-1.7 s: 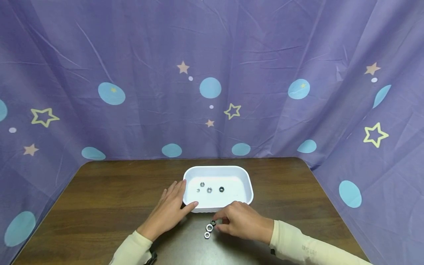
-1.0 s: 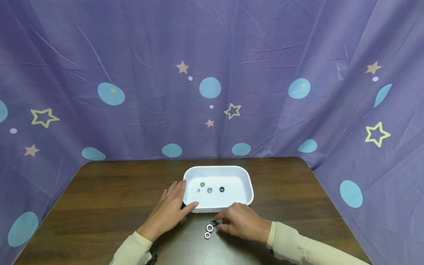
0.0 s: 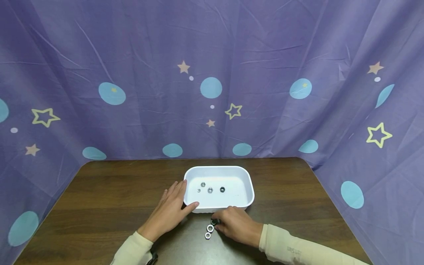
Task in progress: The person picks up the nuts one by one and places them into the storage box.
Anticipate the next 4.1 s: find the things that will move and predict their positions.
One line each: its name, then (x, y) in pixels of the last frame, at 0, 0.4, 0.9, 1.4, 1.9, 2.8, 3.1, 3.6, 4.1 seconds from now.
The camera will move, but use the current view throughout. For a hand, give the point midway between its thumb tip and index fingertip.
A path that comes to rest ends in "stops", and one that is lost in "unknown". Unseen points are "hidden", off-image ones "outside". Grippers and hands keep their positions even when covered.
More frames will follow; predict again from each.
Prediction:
black hex nut: (215, 222) (215, 222) (216, 223) (216, 223) (218, 224) (221, 224) (223, 221) (224, 217) (226, 211)
right hand: (209, 225) (209, 224) (209, 224) (210, 225) (211, 225) (215, 226) (218, 224) (219, 218) (220, 213)

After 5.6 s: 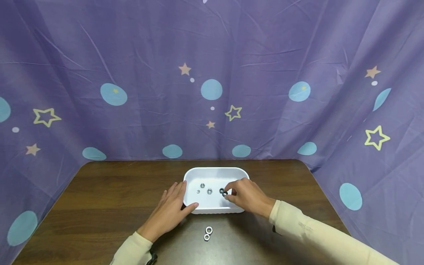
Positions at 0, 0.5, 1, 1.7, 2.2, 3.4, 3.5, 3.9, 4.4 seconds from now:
black hex nut: (225, 194) (222, 189) (220, 187) (216, 188) (215, 189) (216, 193) stops
right hand: (220, 195) (218, 191) (215, 189) (211, 190) (211, 190) (210, 189) (210, 190) (207, 194) (207, 202)

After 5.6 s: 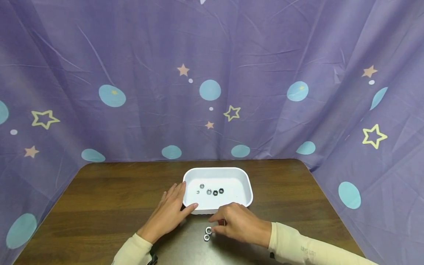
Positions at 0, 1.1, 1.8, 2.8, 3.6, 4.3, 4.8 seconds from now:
large silver hex nut: (209, 230) (209, 230) (209, 230) (210, 231) (214, 233) (218, 231) (219, 222)
right hand: (205, 227) (204, 232) (204, 233) (205, 235) (210, 237) (213, 235) (214, 224)

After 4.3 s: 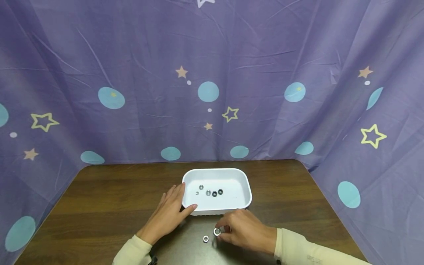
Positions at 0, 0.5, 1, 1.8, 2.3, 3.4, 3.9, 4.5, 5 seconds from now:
large silver hex nut: (217, 232) (218, 222) (222, 211) (223, 196) (222, 190) (217, 190) (213, 191) (208, 195) (205, 200)
right hand: (212, 236) (213, 225) (216, 213) (218, 198) (218, 192) (213, 192) (208, 193) (203, 197) (201, 203)

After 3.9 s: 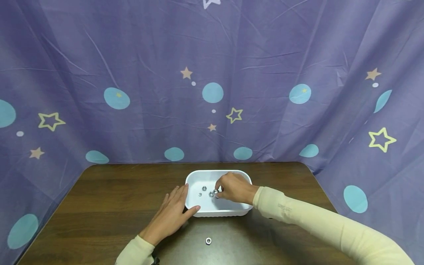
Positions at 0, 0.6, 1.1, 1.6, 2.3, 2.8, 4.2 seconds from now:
large silver hex nut: (216, 192) (211, 196) (208, 202) (207, 206) stops
right hand: (211, 194) (206, 199) (204, 205) (203, 208) (204, 207) (204, 203) (202, 214)

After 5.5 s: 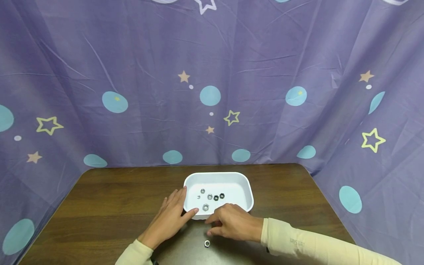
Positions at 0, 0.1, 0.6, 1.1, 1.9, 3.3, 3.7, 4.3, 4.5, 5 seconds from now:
smaller silver hex nut: (207, 243) (207, 243) (207, 243) (207, 243) (208, 244) (218, 248) (221, 248) (226, 237) (228, 231) (230, 218)
right hand: (201, 230) (201, 231) (201, 239) (200, 244) (203, 247) (214, 252) (217, 252) (222, 239) (223, 233) (226, 220)

